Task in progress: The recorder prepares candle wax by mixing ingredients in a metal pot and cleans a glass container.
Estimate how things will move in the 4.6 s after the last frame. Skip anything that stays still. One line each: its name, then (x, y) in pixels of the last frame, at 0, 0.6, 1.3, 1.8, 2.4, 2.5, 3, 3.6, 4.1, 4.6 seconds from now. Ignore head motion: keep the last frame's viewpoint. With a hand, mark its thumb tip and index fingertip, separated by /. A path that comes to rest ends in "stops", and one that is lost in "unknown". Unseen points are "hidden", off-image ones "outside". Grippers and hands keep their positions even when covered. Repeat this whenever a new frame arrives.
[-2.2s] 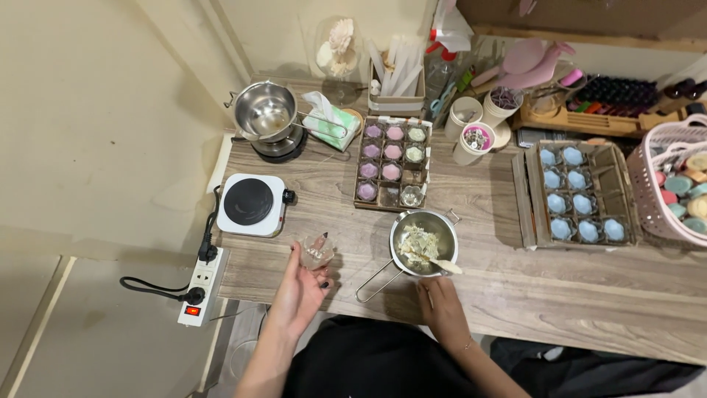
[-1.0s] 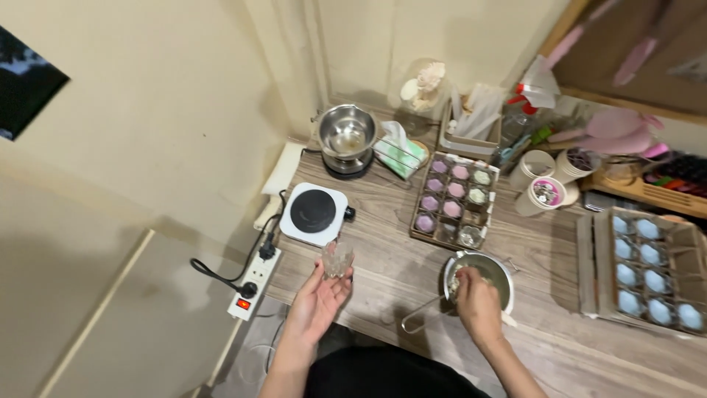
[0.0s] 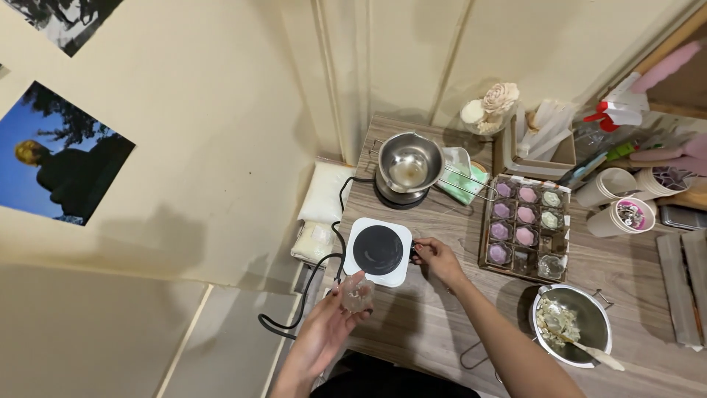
clear faceted glass cup: (356, 294) (356, 298) (360, 282) (348, 289) (430, 246) (443, 258) (479, 293) (487, 289) (490, 307) (471, 301)
white paper tissue: (455, 159) (455, 159) (455, 159) (481, 142) (463, 214) (449, 230) (484, 258) (486, 278) (485, 306) (488, 288)
green and white tissue pack: (464, 182) (464, 182) (464, 182) (480, 177) (481, 188) stops
left hand: (338, 290)/(361, 277) (351, 305)/(362, 283) (363, 297)/(364, 265) (359, 305)/(353, 271) (449, 259)/(431, 228) (465, 268)/(448, 235) (508, 314)/(471, 272) (527, 330)/(496, 286) (525, 348)/(500, 300) (519, 308)/(511, 294)
right hand: (418, 246)/(414, 243) (422, 236)/(416, 251) (478, 158)/(489, 155) (502, 137)/(506, 140) (526, 232)/(497, 238) (516, 248)/(470, 249) (505, 284)/(486, 274) (509, 282)/(487, 263) (507, 300)/(494, 265) (495, 280)/(471, 266)

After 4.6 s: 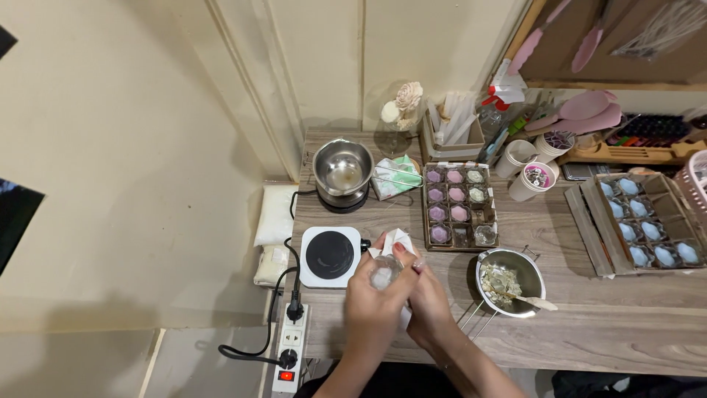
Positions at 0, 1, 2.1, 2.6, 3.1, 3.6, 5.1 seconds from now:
clear faceted glass cup: (384, 273) (410, 281) (386, 250) (410, 251) (400, 252) (396, 250) (400, 293)
white paper tissue: (400, 260) (424, 254) (419, 292) (425, 301) (430, 293) (418, 301) (426, 287)
left hand: (412, 267)/(412, 258) (396, 256)/(415, 228) (359, 224)/(381, 206) (393, 234)/(398, 207) (374, 224)/(392, 199) (370, 220)/(392, 200) (408, 278)/(399, 220)
right hand: (404, 251)/(388, 244) (428, 255)/(407, 246) (462, 257)/(416, 243) (427, 284)/(420, 268) (429, 299)/(431, 293) (425, 275)/(421, 258) (422, 265)/(396, 265)

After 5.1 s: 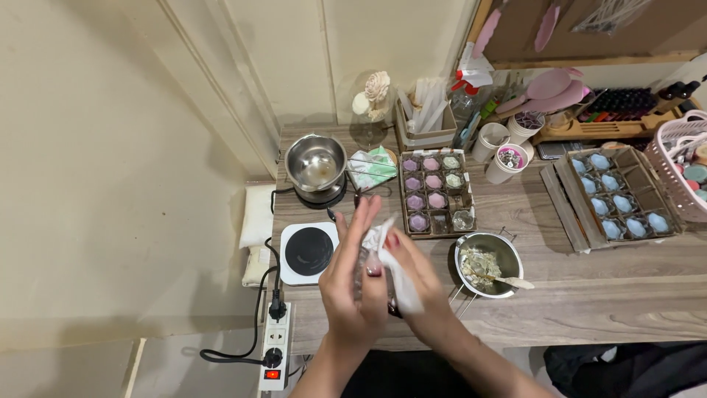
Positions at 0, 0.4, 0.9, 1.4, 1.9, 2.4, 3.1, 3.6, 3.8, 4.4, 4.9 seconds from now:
clear faceted glass cup: (369, 274) (377, 270) (376, 247) (371, 254) (364, 261) (367, 241) (362, 289) (380, 280) (386, 288) (347, 297) (352, 291)
white paper tissue: (392, 265) (391, 254) (391, 237) (388, 260) (394, 254) (389, 233) (374, 261) (387, 246) (389, 252) (389, 291) (394, 269)
small metal spatula with cream handle: (506, 281) (506, 281) (506, 281) (506, 281) (506, 281) (506, 281) (506, 281) (506, 281) (506, 281) (506, 281) (490, 277)
left hand: (373, 258)/(362, 203) (385, 255)/(367, 203) (377, 241)/(362, 190) (370, 241)/(358, 190) (343, 226)/(343, 189) (363, 255)/(347, 204) (326, 259)/(286, 186) (392, 309)/(349, 241) (414, 312)/(368, 256) (353, 305)/(316, 266) (340, 283)/(347, 264)
right hand: (390, 246)/(367, 249) (383, 255)/(375, 243) (387, 218)/(370, 221) (389, 243)/(374, 227) (393, 261)/(389, 245) (390, 211)/(373, 214) (381, 237)/(357, 241) (387, 226)/(368, 244) (392, 225)/(373, 249) (389, 279)/(379, 281) (498, 270)/(521, 258)

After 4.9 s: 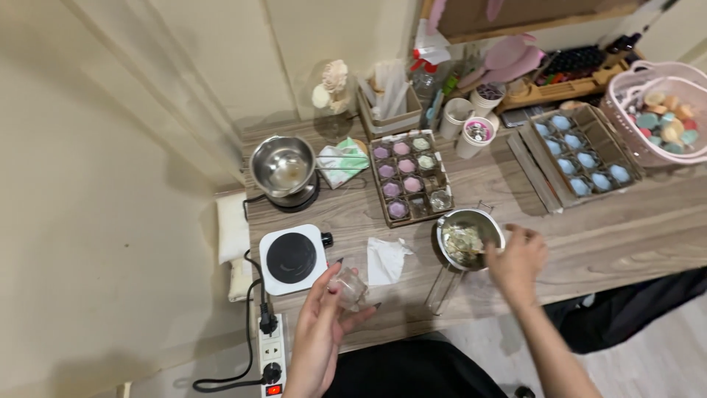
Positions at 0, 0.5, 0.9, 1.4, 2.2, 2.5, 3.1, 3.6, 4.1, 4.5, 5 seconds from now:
clear faceted glass cup: (348, 289) (388, 287) (429, 279) (457, 254) (499, 258) (493, 254) (488, 246) (483, 240) (468, 240) (442, 242) (346, 261)
small metal spatula with cream handle: (483, 252) (488, 247) (534, 248) (603, 227) outside outside outside outside (674, 239) (589, 213) (533, 252)
left hand: (334, 283)/(340, 261) (359, 264)/(392, 254) (402, 260)/(429, 258) (430, 237)/(464, 232) (467, 224)/(498, 214) (461, 222)/(485, 211) (459, 216)/(473, 203) (450, 214)/(469, 195) (434, 208)/(460, 195) (413, 222)/(435, 213) (367, 264)/(340, 247)
right hand: (489, 243)/(510, 228) (465, 247)/(468, 247) (503, 273)/(493, 253) (538, 246)/(528, 240) (549, 265)/(539, 259) (559, 245)/(543, 246) (547, 277)/(538, 264) (542, 267)/(532, 257) (525, 237)/(510, 241) (534, 207)/(519, 213) (498, 259)/(489, 250)

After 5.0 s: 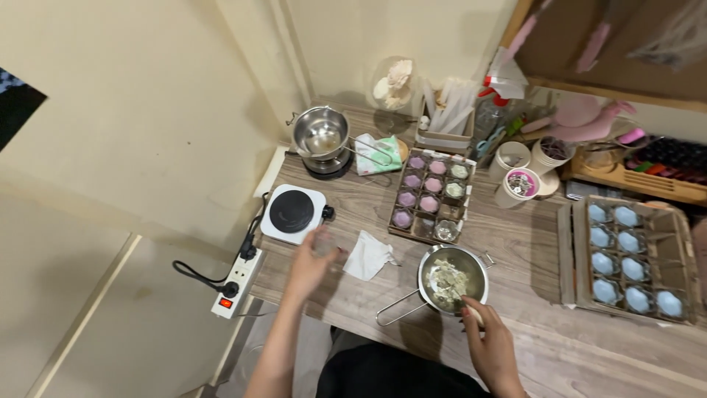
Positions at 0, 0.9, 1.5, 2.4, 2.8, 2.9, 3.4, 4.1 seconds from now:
clear faceted glass cup: (323, 241) (285, 199) (286, 193) stops
small metal spatula with cream handle: (466, 305) (457, 307) (469, 309) (476, 306) (484, 303) (484, 304) (488, 308) (490, 290)
faceted glass cup with pale green wax: (454, 190) (454, 190) (454, 190) (454, 190) (458, 191) (456, 192) (469, 195) (454, 238)
left hand: (338, 252)/(324, 226) (294, 208)/(282, 184) (393, 234)/(398, 230) (459, 196)/(454, 167) (458, 205)/(452, 166) (456, 203)/(452, 166) (460, 190)/(464, 186) (435, 224)/(466, 226)
right hand: (465, 311)/(463, 299) (456, 310)/(455, 302) (467, 313)/(465, 305) (482, 311)/(474, 302) (490, 308)/(480, 300) (491, 308)/(480, 301) (495, 311)/(492, 298) (493, 294)/(489, 289)

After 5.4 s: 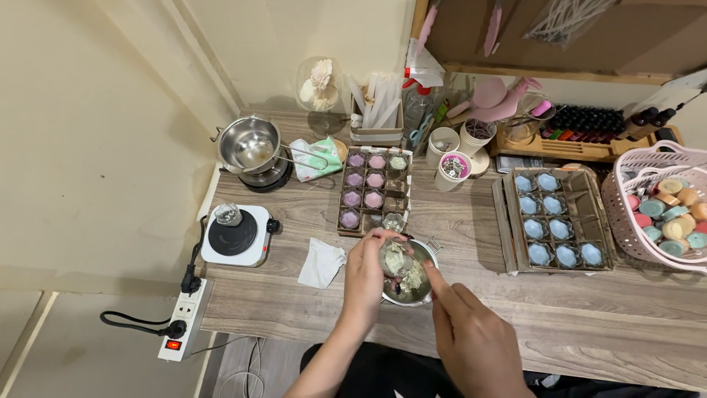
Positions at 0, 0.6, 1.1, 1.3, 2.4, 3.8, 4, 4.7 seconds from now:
small metal spatula with cream handle: (420, 263) (423, 252) (422, 260) (422, 263) (418, 266) (404, 276) (400, 275) (393, 272)
faceted glass cup with pale green wax: (395, 258) (399, 257) (406, 273) (406, 274) (398, 265) (388, 273) (386, 274) (382, 285)
left hand: (375, 238)/(402, 242) (382, 239)/(406, 247) (394, 251)/(411, 264) (397, 249)/(411, 261) (387, 247)/(407, 256) (390, 255)/(395, 266) (388, 256)/(393, 269) (383, 265)/(390, 279)
right hand: (437, 302)/(427, 259) (445, 289)/(432, 251) (442, 270)/(429, 255) (437, 267)/(421, 254) (435, 291)/(424, 264) (417, 296)/(407, 279) (414, 291)/(407, 281) (405, 277)/(396, 277)

